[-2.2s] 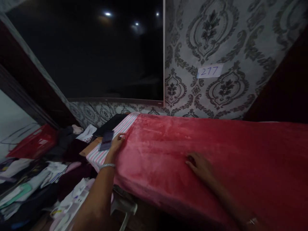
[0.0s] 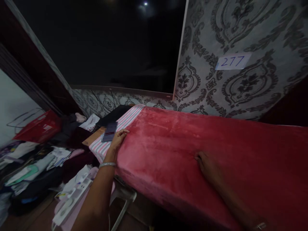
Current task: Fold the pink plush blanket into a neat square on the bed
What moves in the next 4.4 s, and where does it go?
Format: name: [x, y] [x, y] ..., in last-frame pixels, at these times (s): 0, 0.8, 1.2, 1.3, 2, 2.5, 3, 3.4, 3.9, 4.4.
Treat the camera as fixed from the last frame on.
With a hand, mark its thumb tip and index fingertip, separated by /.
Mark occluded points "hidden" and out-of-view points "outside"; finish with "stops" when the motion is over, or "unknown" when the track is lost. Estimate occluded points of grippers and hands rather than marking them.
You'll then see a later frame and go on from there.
pink plush blanket: [217, 164] [234, 178] [235, 178] [252, 188] outside outside [306, 213] outside outside outside
right hand: [197, 156]/[195, 160] [200, 152]/[194, 154] [206, 152]/[200, 154] [210, 154]/[202, 155] [221, 163]/[211, 158] [223, 170]/[221, 161] [224, 168]/[219, 167] [247, 163]/[237, 165] [294, 159]/[277, 159] unknown

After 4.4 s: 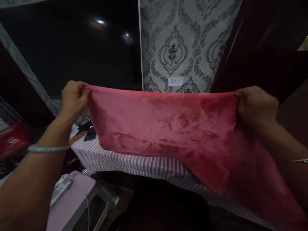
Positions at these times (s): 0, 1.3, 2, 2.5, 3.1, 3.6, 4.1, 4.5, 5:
pink plush blanket: [205, 138] [171, 142] [176, 137] [182, 139] [191, 141] stops
left hand: [88, 91]/[90, 89] [124, 112]/[125, 112] [116, 137]/[114, 137] [114, 140]/[110, 143] [112, 143]/[110, 145] [115, 140]/[111, 143] [112, 144]/[110, 146] [115, 143]/[112, 145] [112, 143]/[110, 144]
right hand: [237, 94]/[232, 95] [182, 111]/[183, 112] [180, 154]/[176, 149] [184, 150]/[181, 149] [187, 154]/[183, 154] [185, 155]/[182, 150] [188, 154]/[183, 153] [186, 155]/[181, 149] [189, 157]/[181, 156]

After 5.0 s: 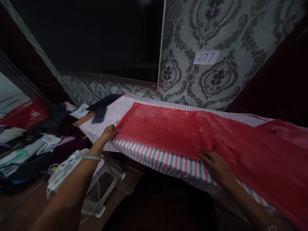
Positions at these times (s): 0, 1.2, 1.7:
pink plush blanket: [212, 138] [207, 139] [201, 139]
right hand: [206, 158]/[197, 154] [205, 160]/[194, 155] [187, 133]/[184, 131]

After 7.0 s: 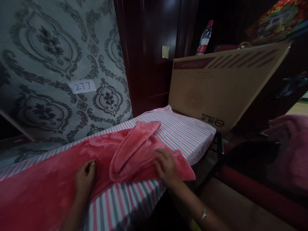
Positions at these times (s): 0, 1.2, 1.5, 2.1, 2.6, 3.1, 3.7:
pink plush blanket: [91, 170] [96, 170] [87, 173] [87, 178] [83, 181] [78, 182] [80, 181]
left hand: [95, 162]/[97, 161] [135, 119]/[135, 122] [142, 123]/[144, 119] [158, 150]/[164, 148] [151, 149]/[158, 148] [125, 162]/[129, 161] [122, 168]/[127, 163]
right hand: [156, 161]/[151, 155] [184, 164]/[179, 160] [176, 158]/[170, 154] [169, 150]/[165, 146] [168, 148]/[166, 147] [174, 124]/[172, 122] [171, 109]/[169, 108]

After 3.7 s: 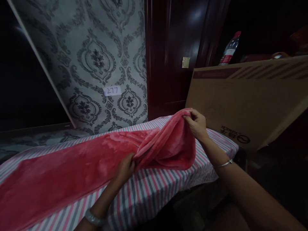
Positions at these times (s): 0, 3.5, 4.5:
pink plush blanket: [103, 160] [145, 147] [176, 142]
left hand: [134, 161]/[138, 157] [149, 142]/[150, 146] unknown
right hand: [185, 115]/[183, 114] [220, 134]/[220, 137] [222, 133]/[223, 134]

